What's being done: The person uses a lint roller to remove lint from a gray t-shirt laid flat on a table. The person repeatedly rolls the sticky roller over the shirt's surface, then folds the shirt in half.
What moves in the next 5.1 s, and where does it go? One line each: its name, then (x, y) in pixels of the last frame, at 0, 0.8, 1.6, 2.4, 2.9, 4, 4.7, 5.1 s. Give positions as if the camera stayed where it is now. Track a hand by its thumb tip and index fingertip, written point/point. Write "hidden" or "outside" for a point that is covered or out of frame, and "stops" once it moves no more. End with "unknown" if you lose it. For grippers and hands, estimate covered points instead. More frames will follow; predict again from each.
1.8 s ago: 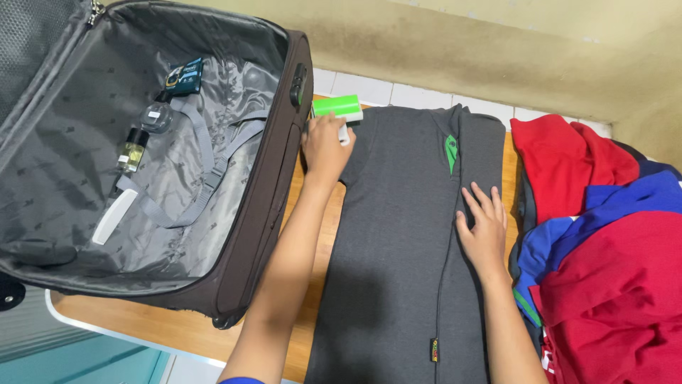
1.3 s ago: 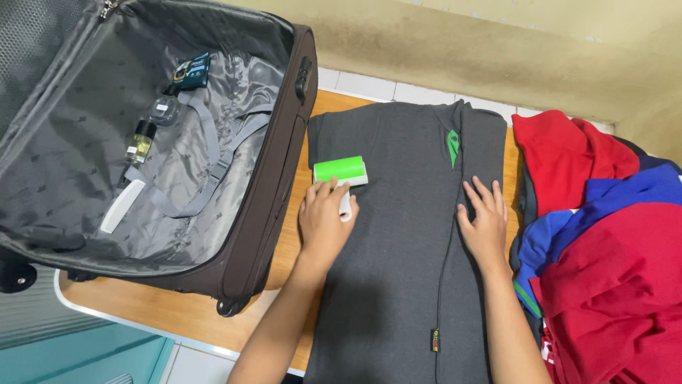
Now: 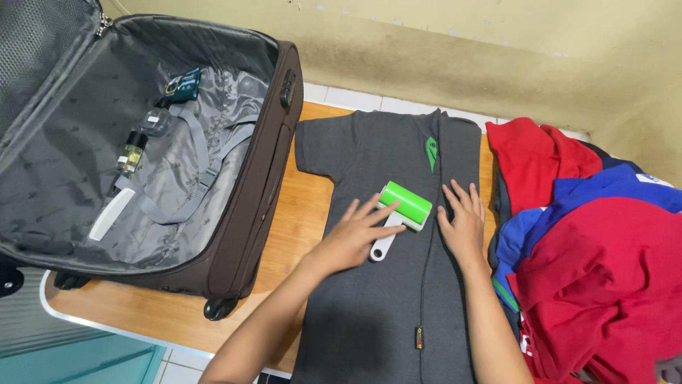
gray t-shirt: (392, 245) (398, 242) (395, 231) stops
left hand: (371, 248)/(401, 228) (330, 175)/(330, 165) (327, 175)/(334, 167) (328, 164)/(318, 147) (329, 157)/(324, 145) (370, 165)/(368, 142) (378, 176)/(370, 142) (367, 160)/(361, 134)
right hand: (440, 209)/(445, 187) (388, 157)/(388, 140) (308, 138)/(328, 141) (361, 120)/(357, 108) (367, 127)/(361, 127) (429, 147)/(427, 116) (410, 158)/(413, 128) (404, 176)/(410, 147)

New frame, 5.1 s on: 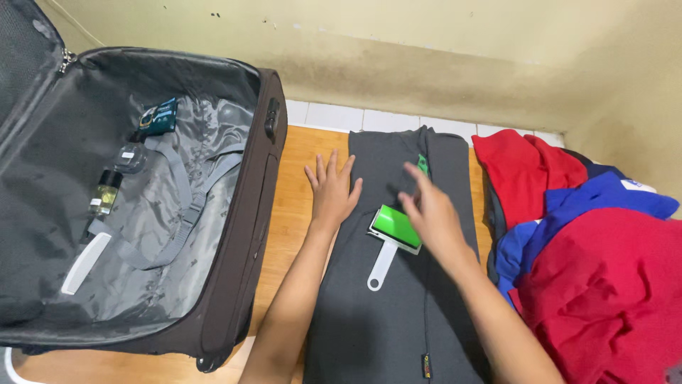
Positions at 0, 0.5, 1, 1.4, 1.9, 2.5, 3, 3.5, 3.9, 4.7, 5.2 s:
green and white lint roller: (395, 231) (394, 229) (380, 187) (381, 182) (378, 172) (381, 140) (392, 193) (386, 160) (396, 194) (397, 196) (395, 151)
right hand: (403, 199)/(408, 169) (401, 271)/(384, 258) (392, 220)/(374, 206) (382, 197)/(384, 191) (378, 186)/(377, 183) (376, 152)/(375, 150) (396, 204)/(393, 205) (387, 173)/(384, 171) (398, 211)/(395, 207) (395, 216)/(394, 211) (388, 166)/(390, 157)

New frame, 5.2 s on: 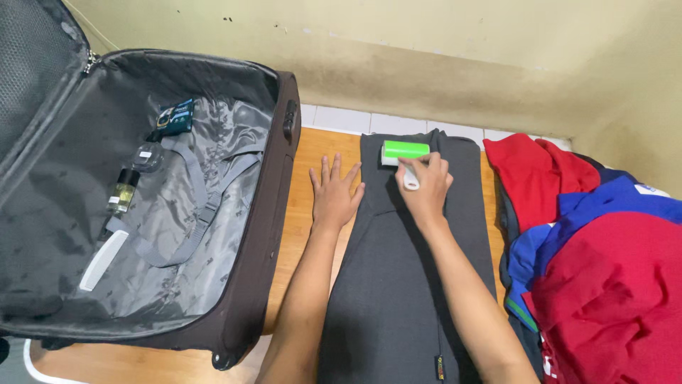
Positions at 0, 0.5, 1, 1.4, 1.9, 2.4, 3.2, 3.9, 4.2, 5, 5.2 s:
green and white lint roller: (406, 155) (406, 183) (400, 171) (398, 179) (394, 176) (393, 166) (403, 200) (389, 166) (400, 202) (402, 206) (403, 175)
right hand: (399, 169)/(401, 160) (405, 205)/(402, 191) (396, 190)/(395, 178) (402, 195)/(398, 183) (399, 195)/(395, 183) (396, 182)/(393, 171) (408, 222)/(402, 207) (388, 185)/(387, 172) (402, 224)/(399, 209) (400, 228)/(400, 212) (397, 194)/(400, 182)

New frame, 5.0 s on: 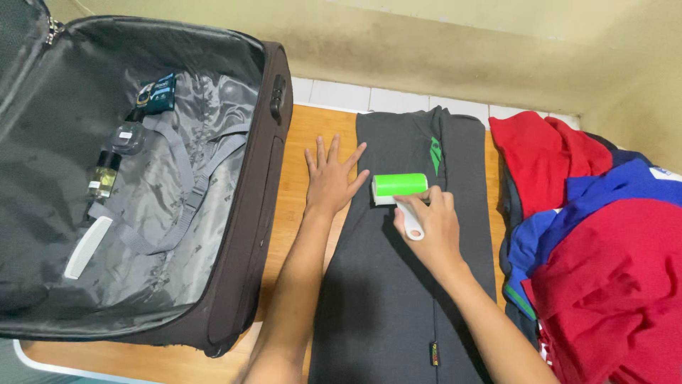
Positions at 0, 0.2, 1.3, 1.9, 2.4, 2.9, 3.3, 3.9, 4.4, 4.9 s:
green and white lint roller: (401, 190) (402, 157) (411, 127) (401, 148) (395, 176) (386, 126) (397, 184) (387, 143) (390, 155) (395, 179)
right hand: (398, 213)/(398, 197) (395, 177)/(399, 164) (397, 145)/(404, 132) (398, 169)/(398, 154) (392, 203)/(390, 185) (383, 145)/(384, 131) (396, 214)/(394, 195) (385, 164)/(387, 149) (389, 175)/(389, 161) (395, 203)/(393, 187)

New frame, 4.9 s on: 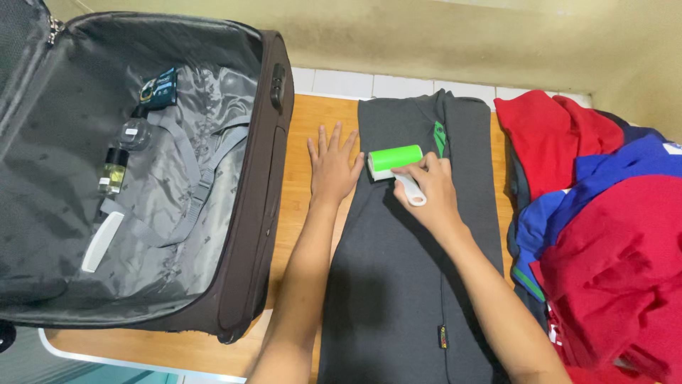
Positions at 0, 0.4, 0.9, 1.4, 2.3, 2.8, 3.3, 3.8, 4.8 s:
green and white lint roller: (396, 163) (387, 114) (398, 170) (389, 112) (401, 109) (416, 167) (410, 120) (418, 163) (411, 144)
right hand: (397, 188)/(395, 172) (383, 134)/(385, 120) (399, 195)/(397, 178) (387, 133)/(389, 118) (396, 130)/(399, 115) (417, 190)/(417, 176) (402, 142)/(406, 128) (415, 189)/(418, 172) (407, 167)/(408, 151)

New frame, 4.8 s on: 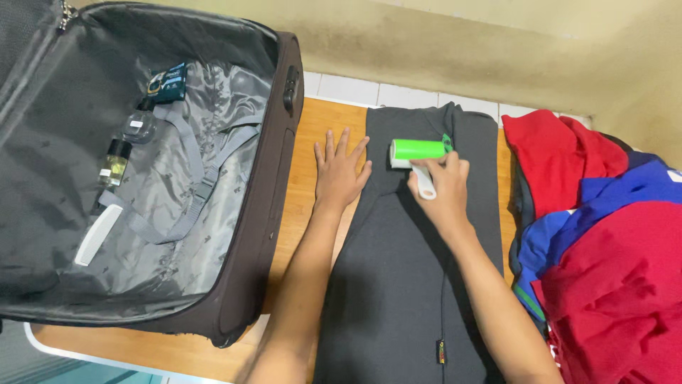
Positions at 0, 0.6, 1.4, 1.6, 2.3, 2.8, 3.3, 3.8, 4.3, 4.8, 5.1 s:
green and white lint roller: (418, 154) (413, 178) (408, 150) (410, 178) (400, 147) (395, 128) (403, 175) (394, 115) (407, 181) (395, 120) (407, 164)
right hand: (413, 177)/(415, 160) (410, 204)/(410, 186) (404, 174)/(405, 159) (411, 196)/(410, 182) (396, 171)/(396, 154) (392, 147)/(393, 133) (404, 204)/(402, 185) (390, 137)/(391, 121) (409, 206)/(406, 189) (392, 139)/(393, 124) (406, 192)/(406, 174)

